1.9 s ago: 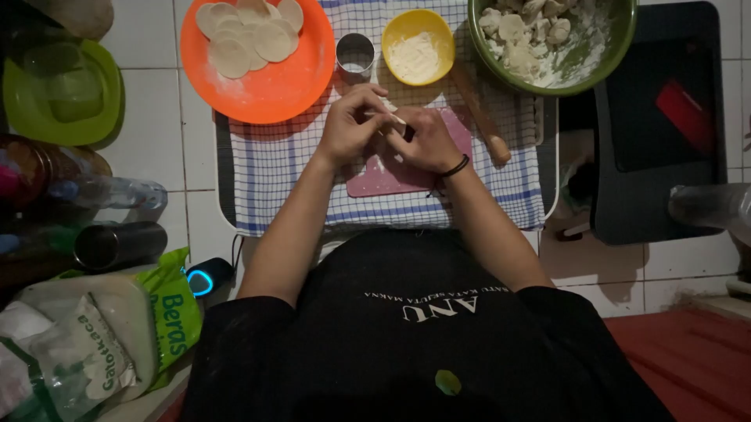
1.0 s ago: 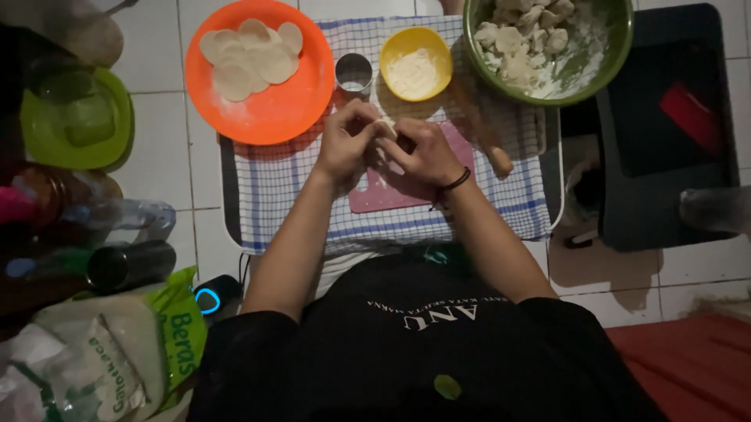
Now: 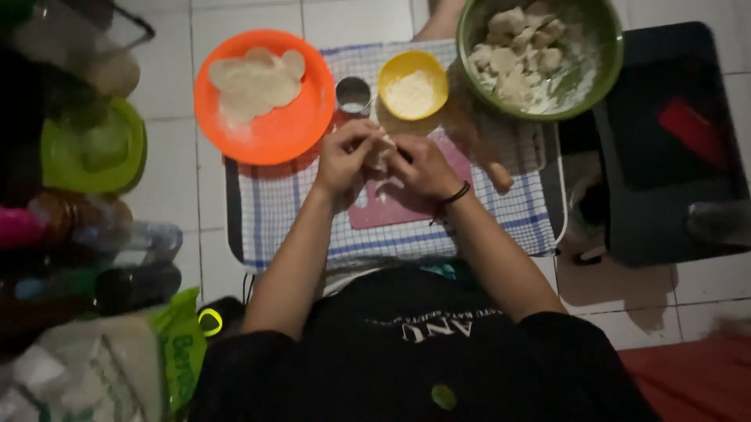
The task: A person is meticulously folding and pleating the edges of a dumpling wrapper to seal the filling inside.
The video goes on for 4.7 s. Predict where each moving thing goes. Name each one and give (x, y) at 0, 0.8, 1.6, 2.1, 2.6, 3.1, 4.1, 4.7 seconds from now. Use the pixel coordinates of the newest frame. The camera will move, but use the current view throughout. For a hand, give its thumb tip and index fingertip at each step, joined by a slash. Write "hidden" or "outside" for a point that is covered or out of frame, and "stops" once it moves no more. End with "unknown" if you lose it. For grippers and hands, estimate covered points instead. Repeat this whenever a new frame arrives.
left hand: (384, 137)/(384, 139) (385, 140)/(381, 138) (392, 147)/(400, 144) (387, 132)/(397, 128) (384, 131)/(398, 129) (368, 119)/(389, 142) (382, 132)/(384, 146) (377, 130)/(391, 131)
right hand: (380, 154)/(392, 164) (381, 168)/(390, 164) (369, 164)/(377, 162) (386, 147)/(388, 156) (377, 148)/(390, 164) (369, 155)/(386, 160) (383, 172)/(382, 156) (382, 159)/(390, 154)

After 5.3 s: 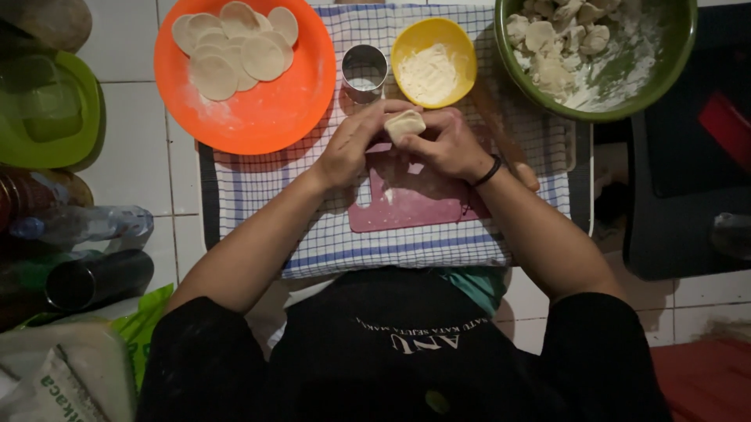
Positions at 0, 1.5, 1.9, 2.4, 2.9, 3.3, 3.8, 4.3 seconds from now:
round pale dough wrapper: (404, 125) (405, 138) (409, 143) (402, 139) (398, 132) (400, 132) (397, 125) (392, 123)
left hand: (377, 103)/(413, 101) (398, 125)/(409, 142) (401, 136)/(416, 147) (409, 142)/(412, 133) (399, 130)/(406, 122) (401, 135)/(403, 129) (394, 119)/(396, 119) (393, 120)/(394, 124)
right hand: (396, 144)/(408, 152) (397, 145)/(415, 166) (390, 161)/(403, 163) (392, 159)/(410, 165) (386, 154)/(401, 161) (391, 155)/(411, 167) (387, 138)/(403, 158) (387, 141)/(403, 158)

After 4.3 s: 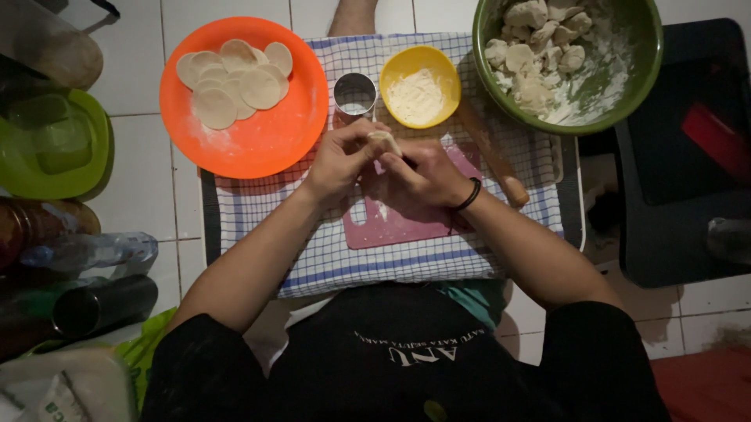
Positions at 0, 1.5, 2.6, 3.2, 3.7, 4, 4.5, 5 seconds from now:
left hand: (386, 140)/(386, 143) (374, 127)/(381, 138) (369, 125)/(377, 136) (370, 127)/(376, 138) (372, 129)/(379, 141) (369, 125)/(376, 137) (372, 122)/(382, 131) (389, 139)/(386, 140)
right hand: (380, 159)/(396, 174) (391, 149)/(385, 154) (387, 153)/(385, 154) (391, 151)/(388, 152) (390, 147)/(388, 152) (395, 142)/(395, 143) (385, 161)/(383, 152) (391, 144)/(398, 166)

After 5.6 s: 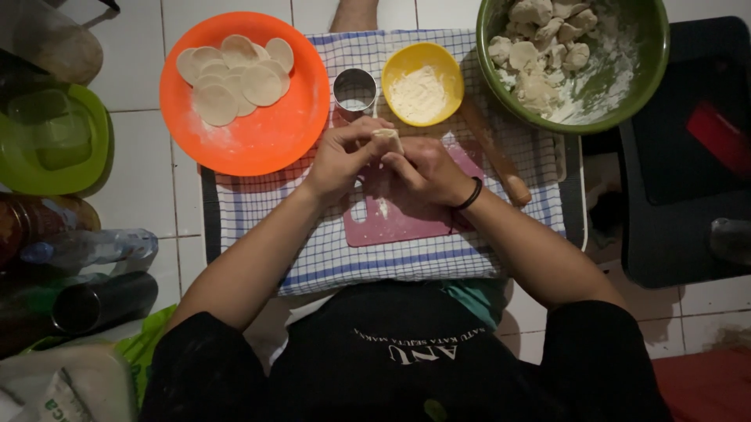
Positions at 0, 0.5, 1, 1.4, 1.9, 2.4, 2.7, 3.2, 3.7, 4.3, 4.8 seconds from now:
left hand: (389, 140)/(393, 136) (390, 139)/(399, 137) (392, 141)/(397, 134) (388, 137)/(396, 129) (385, 135)/(395, 131) (385, 134)/(391, 119) (382, 133)/(386, 117) (384, 130)/(388, 125) (383, 138)/(380, 151) (394, 156)/(394, 142) (390, 159)/(384, 154)
right hand: (385, 154)/(402, 171) (378, 163)/(397, 174) (382, 162)/(406, 177) (380, 166)/(404, 179) (382, 158)/(396, 173) (386, 153)/(400, 167) (383, 151)/(397, 166) (385, 153)/(400, 169) (379, 162)/(397, 175) (383, 158)/(401, 172) (380, 168)/(400, 180)

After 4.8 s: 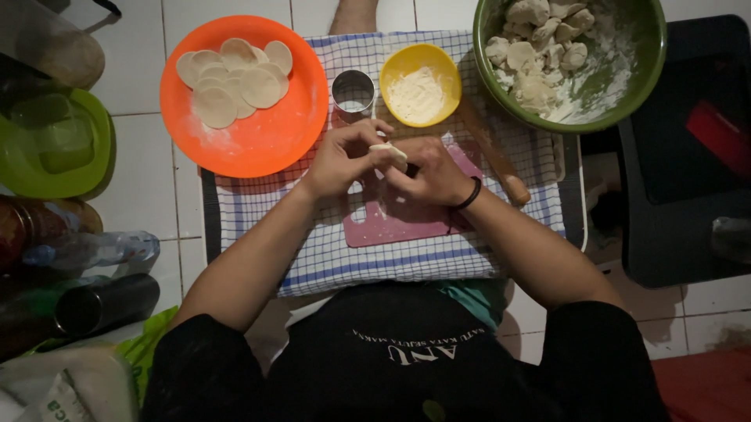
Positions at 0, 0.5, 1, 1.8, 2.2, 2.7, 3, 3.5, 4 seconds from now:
round pale dough wrapper: (390, 154) (394, 140) (389, 148) (386, 145) (388, 135) (386, 142) (384, 140) (388, 146) (391, 144)
left hand: (392, 158)/(386, 153) (388, 141)/(393, 134) (391, 142)/(384, 142) (391, 145)/(376, 152) (390, 136)/(391, 131) (391, 137)/(389, 146) (388, 140)/(390, 112) (382, 135)/(390, 130) (384, 138)/(394, 136)
right hand: (382, 167)/(402, 178) (387, 153)/(407, 168) (379, 166)/(396, 175) (377, 165)/(401, 173) (384, 153)/(403, 168) (381, 161)/(394, 174) stops

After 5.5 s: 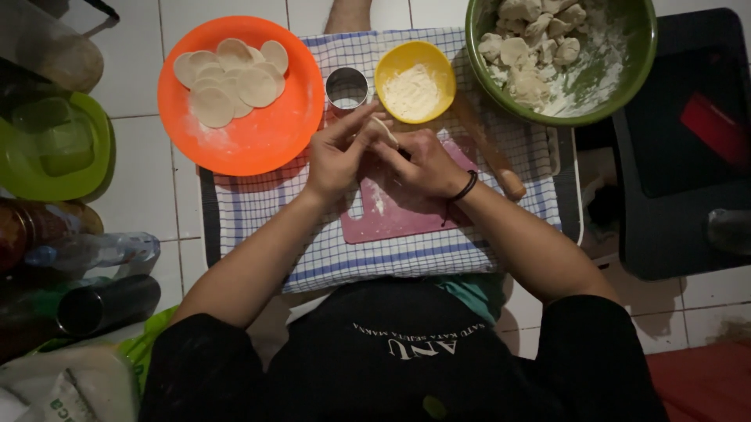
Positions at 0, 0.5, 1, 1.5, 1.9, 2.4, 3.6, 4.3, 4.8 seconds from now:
round pale dough wrapper: (384, 131) (383, 136) (385, 139) (383, 140) (382, 137) (382, 140) stops
left hand: (382, 129)/(382, 104) (379, 129)/(383, 114) (379, 131)/(383, 129) (389, 137)/(387, 136) (380, 130)/(380, 139) (390, 133)/(383, 136) (387, 143)/(384, 144) (385, 141)/(385, 142) (385, 139)/(386, 127)
right hand: (373, 148)/(397, 167) (373, 152)/(397, 167) (372, 159)/(392, 174) (380, 156)/(398, 171) (376, 155)/(394, 168) (377, 158)/(394, 168) (376, 163)/(394, 174) (372, 163)/(392, 175) (377, 159)/(397, 174)

